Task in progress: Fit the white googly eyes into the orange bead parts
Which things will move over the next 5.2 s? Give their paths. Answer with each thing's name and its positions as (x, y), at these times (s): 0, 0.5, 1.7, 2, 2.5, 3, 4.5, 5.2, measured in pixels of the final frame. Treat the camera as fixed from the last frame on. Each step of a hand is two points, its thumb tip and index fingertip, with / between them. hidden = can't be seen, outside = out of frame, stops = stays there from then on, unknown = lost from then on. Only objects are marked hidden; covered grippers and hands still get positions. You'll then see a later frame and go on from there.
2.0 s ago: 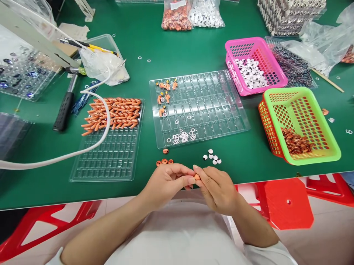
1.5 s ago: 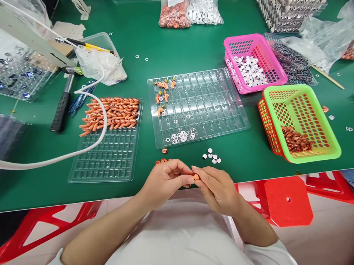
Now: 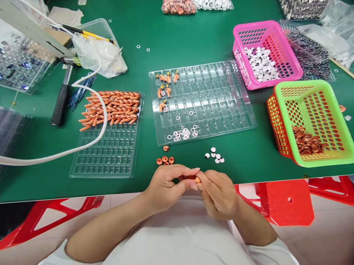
left hand: (196, 182)/(202, 173) (195, 178)/(199, 169) (195, 180)/(205, 180) (191, 180)/(205, 183) (193, 181)/(201, 182) (191, 184)/(202, 185) (191, 188)/(201, 187) (189, 183)/(201, 187)
right hand: (203, 188)/(194, 174) (200, 182)/(190, 170) (205, 182)/(200, 173) (205, 185)/(202, 177) (205, 186)/(204, 177) (204, 188)/(204, 179) stops

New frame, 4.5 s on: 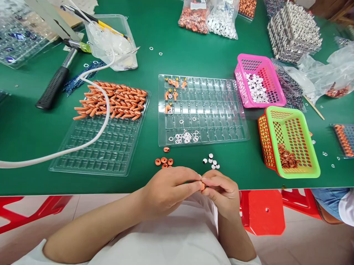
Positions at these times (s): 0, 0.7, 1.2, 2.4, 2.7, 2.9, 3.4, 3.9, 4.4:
left hand: (195, 188)/(204, 189) (192, 185)/(204, 188) (193, 188)/(204, 190) (193, 187)/(206, 190) (193, 187)/(206, 190) (192, 186)/(204, 189) (190, 186)/(203, 188) stops

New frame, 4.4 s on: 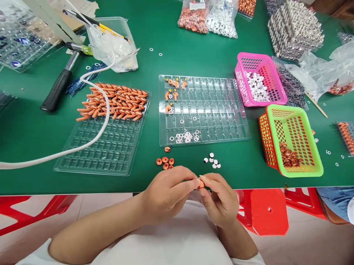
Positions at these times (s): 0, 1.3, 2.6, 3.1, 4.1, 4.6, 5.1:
left hand: (189, 184)/(202, 187) (189, 185)/(201, 187) (193, 179)/(207, 176) (192, 178)/(206, 176) (190, 184)/(202, 186) (193, 184)/(203, 187) (200, 189)/(206, 180)
right hand: (203, 190)/(202, 180) (204, 190)/(203, 183) (198, 188)/(199, 175) (200, 184)/(192, 181) (201, 187)/(196, 175) (203, 186)/(196, 174) (205, 189)/(197, 181)

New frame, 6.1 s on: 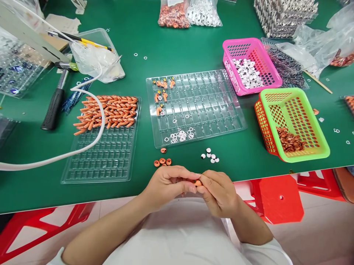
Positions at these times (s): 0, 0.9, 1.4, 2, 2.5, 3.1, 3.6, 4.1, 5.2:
orange bead part: (198, 183) (196, 184) (195, 183) (192, 178) (197, 176) (196, 177) (197, 172) (197, 174) (197, 180)
left hand: (197, 188)/(200, 178) (199, 189)/(199, 178) (198, 187)/(198, 178) (195, 181)/(196, 172) (196, 182)/(199, 164) (198, 183)/(199, 164) (195, 167)/(200, 160) (198, 171)/(197, 158) (203, 185)/(203, 161)
right hand: (202, 188)/(193, 187) (201, 189)/(193, 189) (200, 188)/(192, 187) (196, 182)/(192, 186) (202, 182)/(192, 167) (201, 183)/(193, 168) (195, 180)/(190, 163) (198, 179)/(190, 166) (205, 184)/(195, 172)

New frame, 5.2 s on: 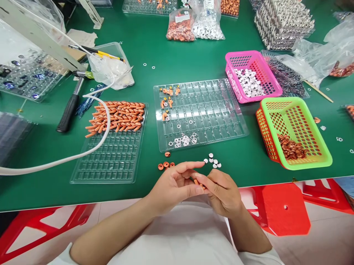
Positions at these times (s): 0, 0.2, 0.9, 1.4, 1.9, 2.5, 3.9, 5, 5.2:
left hand: (206, 189)/(206, 165) (205, 187)/(205, 164) (200, 188)/(204, 162) (197, 188)/(209, 178) (200, 186)/(207, 167) (202, 182)/(203, 179) (201, 185)/(205, 183) (201, 184)/(199, 169) (203, 194)/(199, 161)
right hand: (207, 188)/(199, 176) (208, 188)/(199, 175) (209, 182)/(202, 163) (204, 177)/(200, 181) (206, 183)/(202, 181) (203, 189)/(198, 183) (205, 190)/(196, 175) (204, 185)/(195, 175) (205, 184)/(198, 174)

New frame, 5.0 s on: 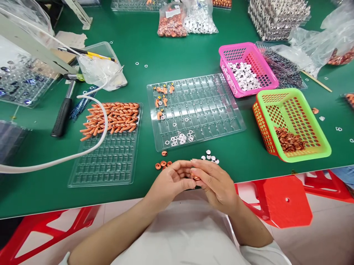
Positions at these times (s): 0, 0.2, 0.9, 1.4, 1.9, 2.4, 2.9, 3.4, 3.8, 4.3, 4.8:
orange bead part: (196, 178) (197, 178) (195, 182) (192, 183) (190, 181) (193, 183) (194, 183) (195, 183) (194, 185) (197, 183) (194, 187)
left hand: (197, 181)/(196, 166) (200, 191)/(195, 158) (202, 194)/(201, 171) (200, 192)/(199, 176) (197, 188)/(197, 173) (193, 176)/(196, 179) (194, 178)/(194, 182) (194, 181)/(197, 180) (196, 177)/(193, 180) (201, 199)/(203, 169) (201, 198)/(206, 171)
right hand: (201, 182)/(191, 172) (201, 181)/(193, 171) (199, 188)/(192, 176) (197, 189)/(190, 177) (195, 186)/(185, 174) (199, 184)/(189, 174) (197, 185)/(189, 176) (197, 189)/(188, 173) (198, 189)/(189, 176) (200, 189)/(191, 180) (198, 192)/(188, 182)

